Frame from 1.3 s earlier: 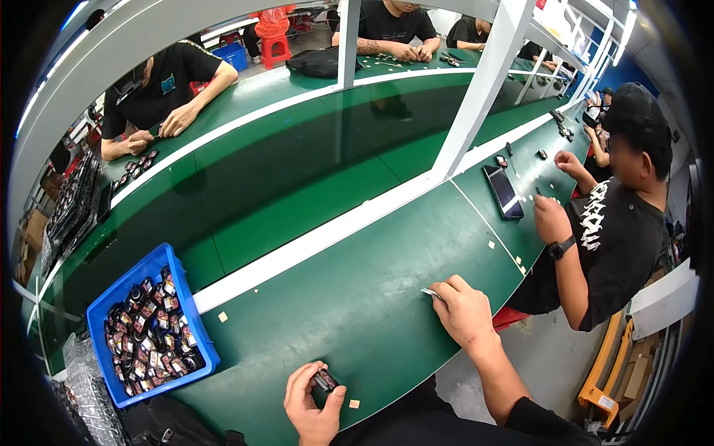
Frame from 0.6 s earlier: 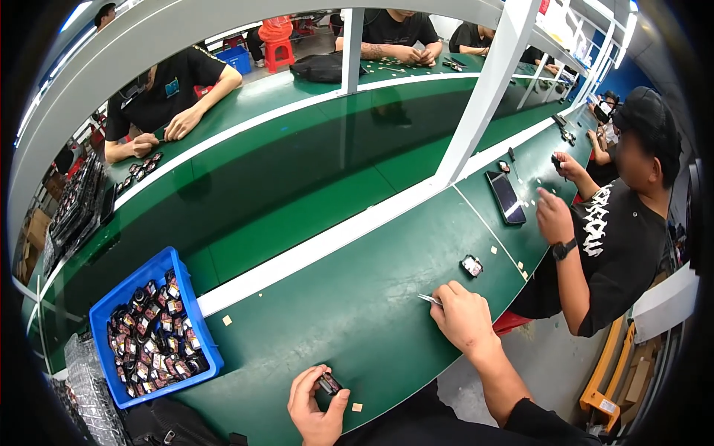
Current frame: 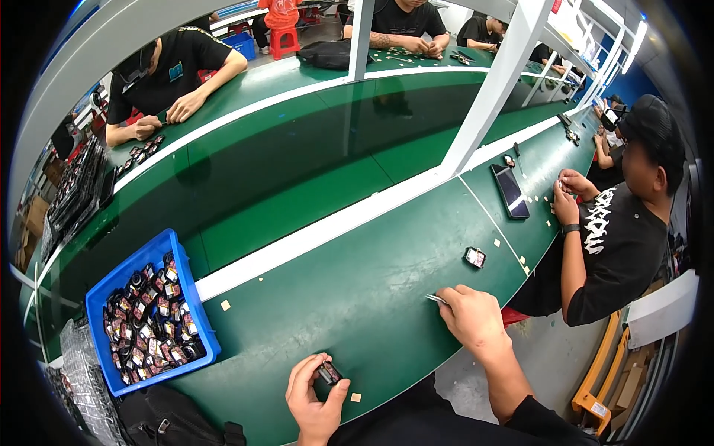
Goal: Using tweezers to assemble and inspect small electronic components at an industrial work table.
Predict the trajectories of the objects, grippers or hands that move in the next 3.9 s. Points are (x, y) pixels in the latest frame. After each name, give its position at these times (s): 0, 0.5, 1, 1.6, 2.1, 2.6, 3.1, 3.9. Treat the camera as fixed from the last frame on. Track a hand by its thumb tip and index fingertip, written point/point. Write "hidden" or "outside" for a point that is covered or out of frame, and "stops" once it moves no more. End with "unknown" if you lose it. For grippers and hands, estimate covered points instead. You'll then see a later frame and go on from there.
metal tweezers: (435, 299) (436, 304) (434, 299) (432, 295) (433, 306) (448, 332) (340, 369) (333, 363)
small black electronic module: (329, 374) (329, 374) (329, 374) (330, 371) (333, 371) (320, 373) (312, 371) (319, 372)
left hand: (348, 378)/(320, 358) (350, 379)/(321, 358) (350, 378)/(321, 358) (345, 377)/(323, 356) (348, 377)/(324, 356) (334, 378)/(306, 355) (324, 383)/(300, 352) (332, 382)/(309, 351)
right hand: (445, 304)/(447, 299) (447, 309)/(447, 302) (443, 302)/(449, 301) (440, 298)/(446, 296) (441, 310)/(449, 311) (465, 336)/(464, 330) (358, 375)/(348, 362) (349, 365)/(343, 358)

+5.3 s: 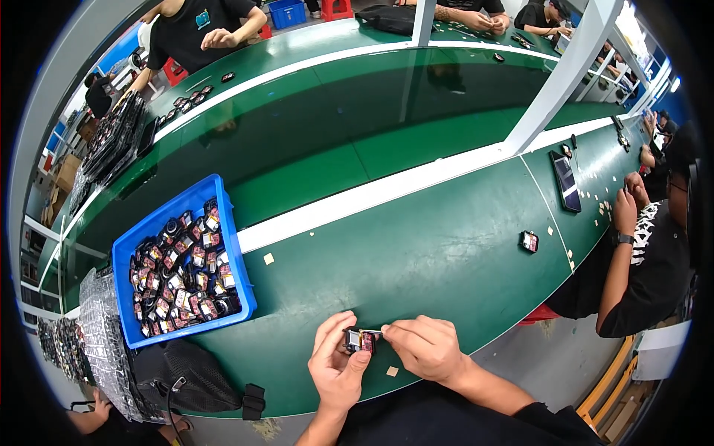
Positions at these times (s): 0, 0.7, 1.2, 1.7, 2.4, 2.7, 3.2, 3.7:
metal tweezers: (374, 331) (372, 333) (371, 334) (375, 330) (390, 331) (396, 331) (407, 331) (386, 329)
small black electronic module: (359, 341) (357, 341) (357, 342) (354, 341) (204, 304) (211, 303) hidden hidden
small black electronic module: (529, 241) (529, 241) (529, 241) (529, 241) (515, 249) (501, 263) (378, 338) (360, 341)
left hand: (372, 351)/(352, 318) (366, 353)/(351, 319) (363, 353)/(349, 318) (363, 355)/(344, 316) (216, 317)/(197, 303) (224, 302)/(206, 290) (381, 351)/(366, 324) (375, 352)/(353, 320)
right hand: (393, 334)/(391, 330) (396, 339)/(386, 330) (393, 339)/(385, 333) (392, 334)/(391, 326) (507, 254)/(519, 244) (492, 267)/(503, 256) (380, 358)/(398, 329) (390, 338)/(390, 323)

